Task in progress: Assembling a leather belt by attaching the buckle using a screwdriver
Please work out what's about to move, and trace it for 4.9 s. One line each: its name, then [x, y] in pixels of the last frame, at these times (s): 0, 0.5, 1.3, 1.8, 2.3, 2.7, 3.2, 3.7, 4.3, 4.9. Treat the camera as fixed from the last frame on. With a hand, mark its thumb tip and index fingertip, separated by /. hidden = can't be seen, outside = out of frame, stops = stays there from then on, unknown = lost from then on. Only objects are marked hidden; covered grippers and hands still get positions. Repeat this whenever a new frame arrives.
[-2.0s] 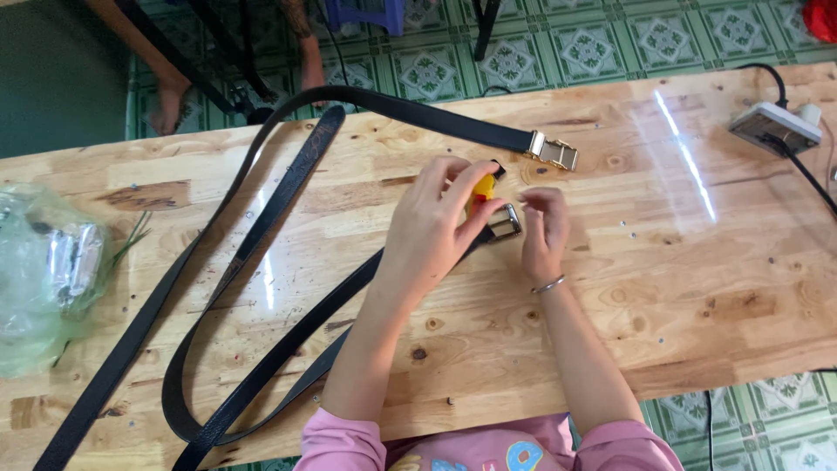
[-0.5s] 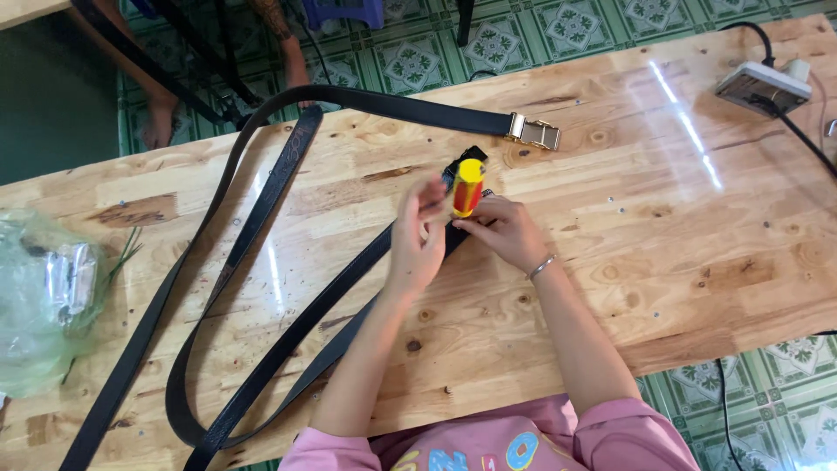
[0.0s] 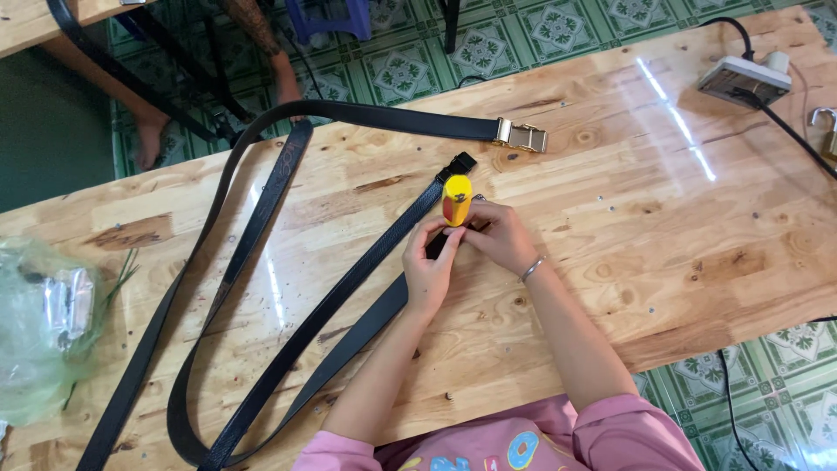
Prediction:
yellow and red screwdriver: [456, 203] [464, 205] [451, 192] [439, 204] [445, 200] [457, 201] [463, 203] [466, 200] [477, 204] [476, 194]
right hand: [451, 234]/[453, 229] [452, 233]/[454, 225] [457, 231]/[449, 222] [458, 235]/[451, 224] [458, 236]/[453, 225] [459, 235]/[456, 227] [457, 234]/[454, 223] [458, 235]/[456, 229] [463, 227]/[469, 193] [466, 215]/[459, 193]

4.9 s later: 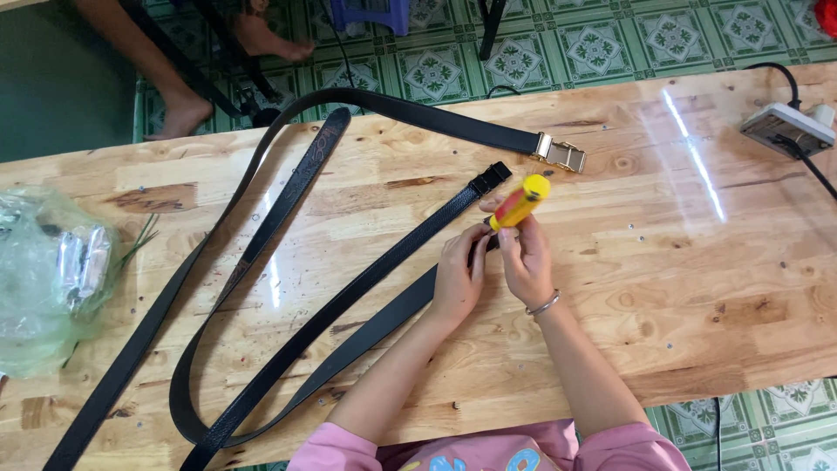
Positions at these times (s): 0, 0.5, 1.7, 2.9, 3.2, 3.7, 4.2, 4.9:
yellow and red screwdriver: [517, 207] [509, 214] [505, 216] [509, 206] [516, 214] stops
right hand: [503, 227]/[498, 203] [490, 241]/[500, 200] [480, 238]/[500, 219] [493, 237]/[500, 210] [498, 237]/[511, 211] [496, 237]/[498, 213] [487, 243]/[492, 221] [489, 240]/[500, 218]

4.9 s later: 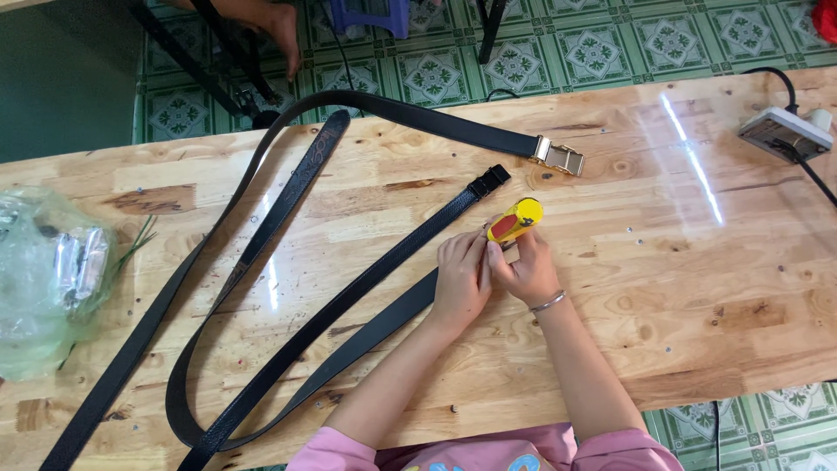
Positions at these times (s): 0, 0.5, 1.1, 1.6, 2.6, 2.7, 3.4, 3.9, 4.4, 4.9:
yellow and red screwdriver: [513, 222] [511, 225] [512, 225] [512, 226] [524, 222] [521, 218] [515, 216] [536, 227] [516, 220] [518, 213]
right hand: [488, 244]/[499, 221] [485, 244]/[495, 225] [488, 245]/[500, 230] [488, 242]/[504, 226] [481, 233]/[489, 212] [489, 236]/[480, 211] [492, 243]/[505, 206] [482, 234]/[502, 195] [481, 237]/[507, 211] [489, 235]/[511, 207]

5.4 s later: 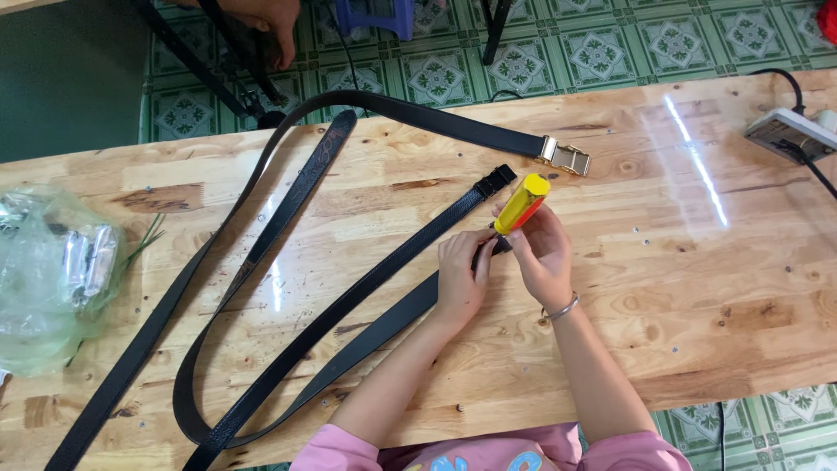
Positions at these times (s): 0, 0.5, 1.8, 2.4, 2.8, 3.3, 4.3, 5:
right hand: [509, 233]/[518, 203] [509, 233]/[503, 205] [485, 243]/[489, 213] [484, 242]/[488, 228] [483, 247]/[486, 231] [486, 243]/[482, 233] [475, 253]/[479, 227] [493, 241]/[518, 212]

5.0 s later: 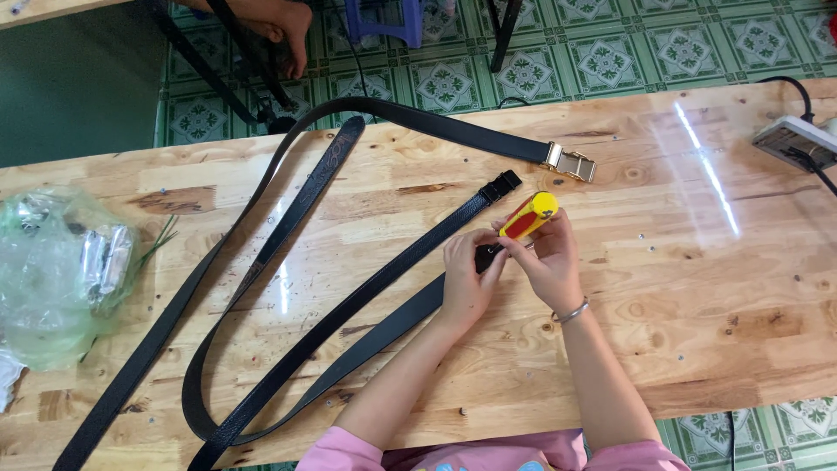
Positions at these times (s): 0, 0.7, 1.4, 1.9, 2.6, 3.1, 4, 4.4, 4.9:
yellow and red screwdriver: [527, 217] [541, 220] [530, 221] [533, 223] [521, 233] [509, 239] [526, 246] [514, 223] [514, 209]
left hand: [506, 251]/[494, 236] [501, 248]/[499, 241] [497, 251]/[474, 216] [500, 250]/[472, 210] [506, 258]/[486, 228] [506, 255]/[492, 237] [499, 250]/[504, 240] [497, 248]/[502, 229] [495, 247]/[496, 241]
right hand: [497, 245]/[521, 217] [501, 241]/[509, 212] [500, 245]/[523, 197] [497, 246]/[550, 178] [484, 257]/[500, 231] [480, 255]/[492, 238] [518, 234]/[516, 233] [514, 228]/[507, 185] [528, 216]/[507, 178]

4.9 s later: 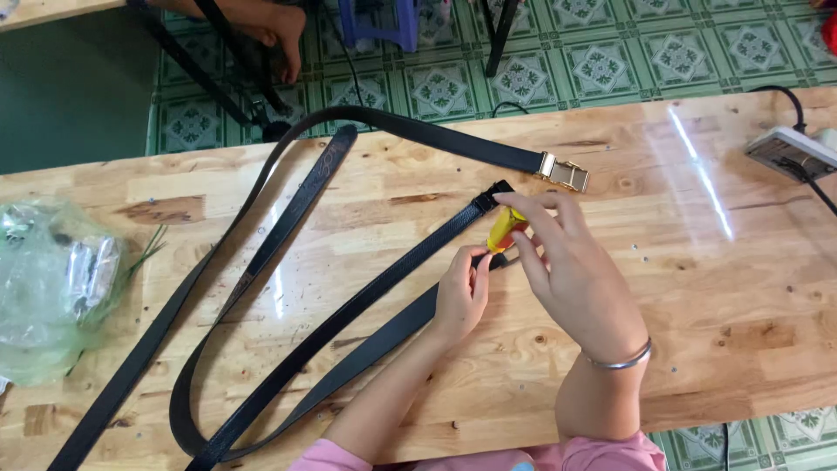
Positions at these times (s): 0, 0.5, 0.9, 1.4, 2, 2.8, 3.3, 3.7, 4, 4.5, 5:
yellow and red screwdriver: [506, 229] [508, 240] [507, 241] [505, 239] [509, 235] [508, 231] [519, 233] [519, 235] [518, 251] [532, 253] [528, 253]
left hand: [488, 261]/[489, 255] [489, 261]/[490, 256] [489, 263]/[490, 256] [487, 262]/[490, 255] [493, 263]/[485, 247] [488, 262]/[488, 244] [491, 262]/[490, 243] [520, 243]/[518, 217] [503, 274]/[511, 230] [524, 284]/[523, 252] [487, 281]/[509, 268]
right hand: [520, 236]/[499, 198] [507, 258]/[493, 201] [518, 252]/[494, 208] [512, 246]/[495, 203] [509, 236]/[508, 211] [505, 244]/[499, 205] [504, 246]/[516, 212] [510, 244]/[525, 219] [533, 277]/[518, 211] [515, 268]/[519, 235] [526, 271]/[515, 232]

